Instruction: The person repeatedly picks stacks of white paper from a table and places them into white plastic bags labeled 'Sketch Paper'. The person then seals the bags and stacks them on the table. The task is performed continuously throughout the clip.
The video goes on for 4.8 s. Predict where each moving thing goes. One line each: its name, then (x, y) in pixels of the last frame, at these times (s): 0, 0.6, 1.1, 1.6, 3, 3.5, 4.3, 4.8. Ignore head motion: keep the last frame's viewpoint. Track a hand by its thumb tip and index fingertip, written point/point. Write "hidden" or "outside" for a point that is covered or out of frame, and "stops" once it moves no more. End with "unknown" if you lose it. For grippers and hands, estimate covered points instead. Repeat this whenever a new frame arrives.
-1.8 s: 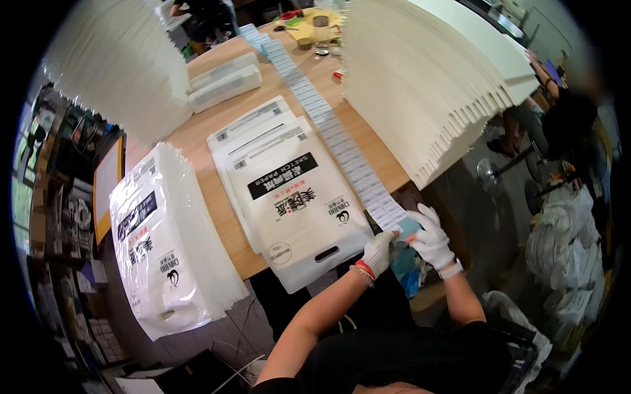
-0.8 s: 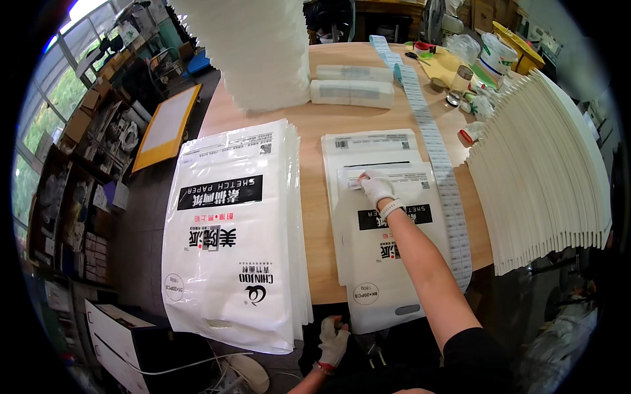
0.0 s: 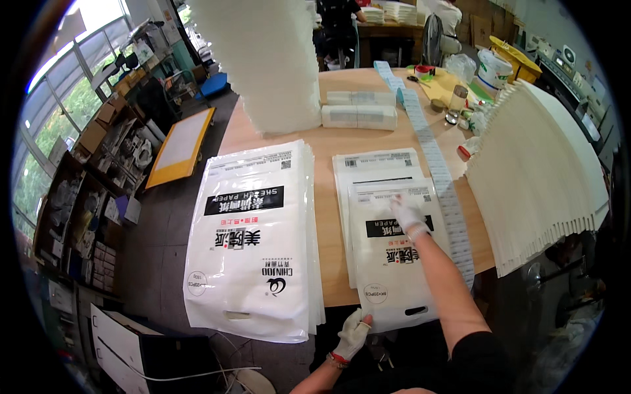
white Sketch Paper plastic bag: (396, 252) (273, 225) (247, 235) stops
white Sketch Paper plastic bag: hidden (405, 222) (405, 222) (405, 222) (397, 224) (396, 211) (445, 183) (429, 226)
bundle of white paper sheets: hidden hidden hidden (579, 144) (502, 249) (431, 301) (447, 238) (431, 258)
left hand: (368, 315)/(371, 313) (207, 312)/(212, 296) (209, 311)/(219, 301) (362, 319)/(362, 313) (418, 263)/(413, 254) (419, 216)/(410, 219) (415, 276)/(409, 258) (403, 297)/(403, 292)
right hand: (391, 202)/(397, 196) (358, 266)/(350, 250) (350, 283)/(346, 284) (592, 204)/(595, 183) (491, 304)/(497, 297) (449, 319)/(455, 318) (464, 247)/(460, 239) (436, 263)/(436, 254)

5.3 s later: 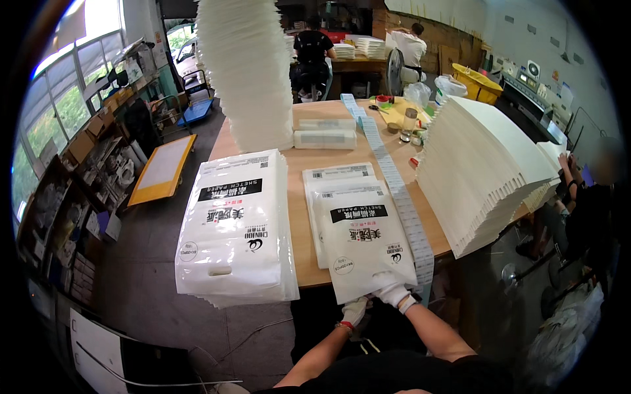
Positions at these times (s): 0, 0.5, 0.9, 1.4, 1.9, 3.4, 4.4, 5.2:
white Sketch Paper plastic bag: (365, 236) (359, 245) (363, 243) (363, 243) (363, 243) (358, 240) (225, 220) (225, 220)
bundle of white paper sheets: hidden hidden hidden hidden hidden hidden (495, 119) (510, 152)
long strip of sticker labels: (389, 172) (389, 172) (407, 189) (405, 188) (391, 172) stops
small white sticker label: hidden hidden hidden (431, 273) (368, 220) hidden hidden hidden
left hand: (365, 295)/(368, 295) (327, 308)/(324, 309) (371, 301)/(371, 294) (421, 265)/(416, 272) (380, 288)/(376, 280) (344, 265)/(346, 265) (246, 319)/(247, 317) (488, 200)/(494, 200)
right hand: (371, 291)/(373, 283) (394, 318)/(393, 309) (429, 282)/(436, 281) (445, 273)/(441, 270) (374, 216)/(372, 217) (398, 267)/(403, 257) (378, 244)/(374, 243) (519, 200)/(519, 197)

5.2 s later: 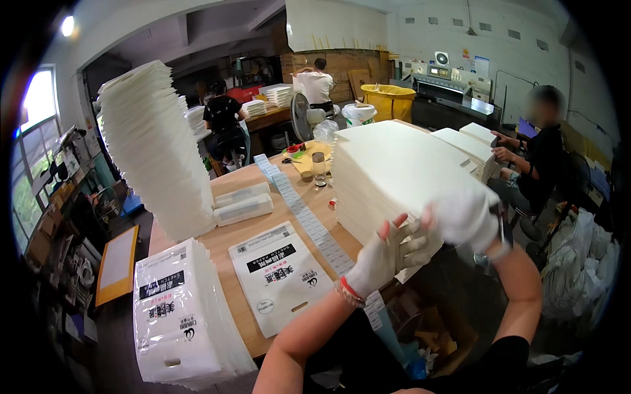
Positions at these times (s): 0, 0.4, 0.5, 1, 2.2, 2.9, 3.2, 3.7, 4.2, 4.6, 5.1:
white Sketch Paper plastic bag: (280, 276) (280, 276) (280, 276) (283, 275) (260, 273) (308, 237) (307, 246) (309, 292) (305, 295) (309, 307) (306, 308)
bundle of white paper sheets: (409, 172) (398, 241) (396, 251) (366, 282) (311, 317) (322, 274) (323, 281) hidden hidden hidden hidden
long strip of sticker labels: (315, 230) (315, 230) (315, 230) (315, 230) (315, 230) (315, 230) (315, 230) (315, 230) (315, 230) (332, 243) (333, 250)
left hand: (396, 235)/(408, 228) (358, 310)/(354, 279) (371, 326)/(355, 293) (306, 300)/(302, 301) (283, 261)/(283, 254) (307, 330)/(289, 322) (324, 328)/(317, 321) (328, 345)/(332, 344) (301, 354)/(296, 355) (304, 374)/(297, 376) (378, 329)/(377, 330)
right hand: (433, 221)/(432, 217) (438, 271)/(435, 268) (405, 299)/(405, 289) (388, 317)/(390, 306) (346, 336)/(350, 329) (336, 289)/(337, 275) (341, 295)/(342, 279) (329, 324)/(328, 320) (336, 332)/(336, 322) (385, 303)/(392, 299) (399, 315)/(400, 300)

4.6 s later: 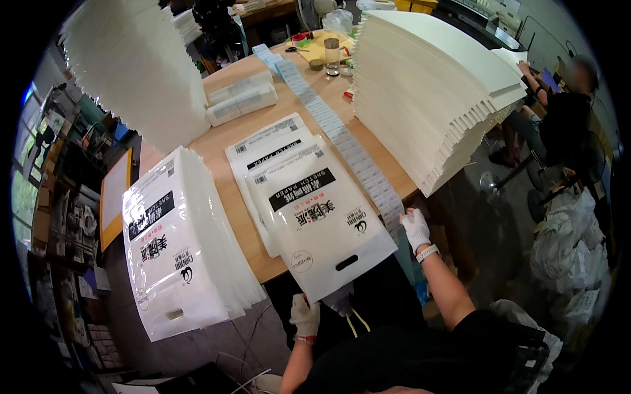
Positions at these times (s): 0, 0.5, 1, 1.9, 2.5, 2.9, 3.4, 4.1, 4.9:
white Sketch Paper plastic bag: (317, 217) (313, 218) (313, 218) (313, 218) (318, 216) (321, 216) (318, 215) (157, 249) (169, 241)
long strip of sticker labels: (343, 140) (347, 148) (343, 144) (323, 126) stops
small white sticker label: hidden (408, 241) (407, 239) (283, 181) (266, 180) (266, 182) hidden hidden hidden
left hand: (313, 298)/(306, 300) (395, 249)/(393, 250) (402, 232)/(402, 235) (335, 288)/(330, 283) (311, 305)/(306, 299) (320, 299)/(312, 297) (304, 279)/(308, 275) (141, 321)/(141, 309) (140, 272)/(142, 274)
right hand: (400, 216)/(407, 212) (415, 234)/(416, 215) (420, 240)/(421, 238) (287, 177)/(286, 179) (270, 174)/(272, 177) (268, 178)/(270, 177) (347, 196)/(350, 188) (203, 261)/(203, 260) (188, 207)/(196, 210)

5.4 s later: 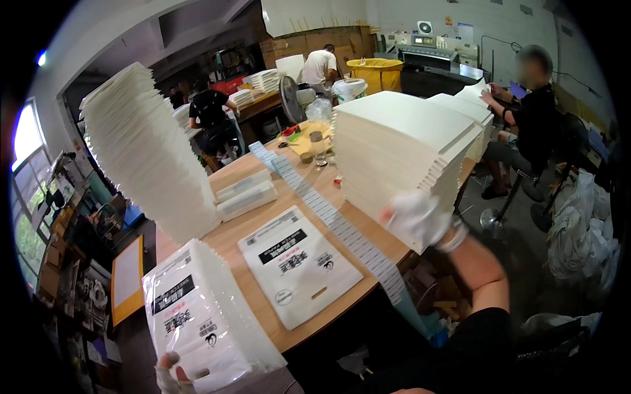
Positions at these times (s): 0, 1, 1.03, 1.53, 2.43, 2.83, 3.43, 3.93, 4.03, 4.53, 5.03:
white Sketch Paper plastic bag: (297, 266) (297, 266) (297, 266) (297, 266) (293, 245) (287, 234) (336, 223) (331, 281) (332, 281) (336, 295) (334, 292)
bundle of white paper sheets: (404, 118) (439, 208) (444, 210) (404, 239) (340, 283) (322, 264) (356, 259) hidden hidden hidden hidden
left hand: (180, 359)/(170, 346) (415, 235)/(412, 229) (413, 247)/(411, 235) (387, 311)/(376, 287) (340, 244)/(333, 246) (358, 248)/(351, 245) (353, 294)/(346, 287) (357, 326)/(361, 323) (356, 328)/(359, 326) (337, 367)/(334, 363) (394, 287)/(394, 294)
right hand: (398, 220)/(391, 216) (477, 213)/(473, 212) (483, 204)/(480, 203) (406, 291)/(409, 274) (326, 270)/(328, 258) (327, 263)/(329, 251) (362, 248)/(364, 239) (358, 314)/(356, 309) (357, 313)/(354, 309) (412, 296)/(415, 295) (424, 278)/(420, 276)

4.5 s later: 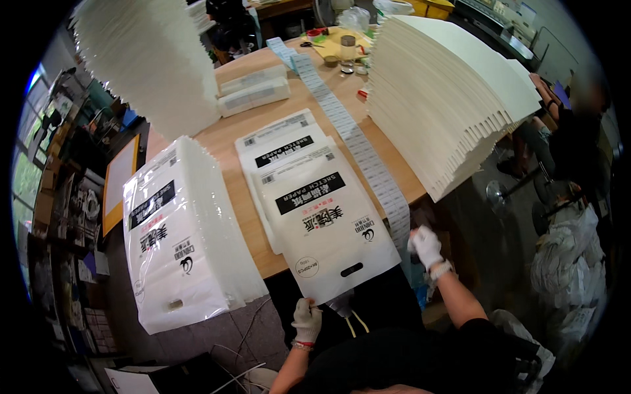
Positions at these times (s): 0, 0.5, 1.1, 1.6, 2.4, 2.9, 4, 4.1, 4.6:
white Sketch Paper plastic bag: (325, 222) (325, 219) (325, 219) (328, 219) (328, 220) (321, 222) (164, 231) stops
bundle of white paper sheets: hidden hidden hidden hidden hidden hidden (468, 50) (467, 49) (490, 143)
long strip of sticker labels: (355, 140) (354, 140) (342, 120) stops
small white sticker label: hidden (408, 231) (316, 188) (275, 181) (276, 182) hidden hidden hidden hidden
left hand: (314, 305)/(312, 301) (391, 229)/(389, 237) (365, 252)/(361, 245) (302, 307)/(296, 300) (321, 297)/(319, 304) (302, 284)/(302, 277) (277, 305)/(279, 304) (300, 290)/(299, 288) (466, 192)/(466, 186)
right hand: (406, 243)/(409, 242) (423, 227)/(419, 224) (321, 183)/(320, 182) (278, 175)/(280, 177) (276, 178)/(280, 164) (367, 235)/(367, 222) (505, 124)/(507, 103) (511, 117)/(510, 102) (507, 240)/(512, 224)

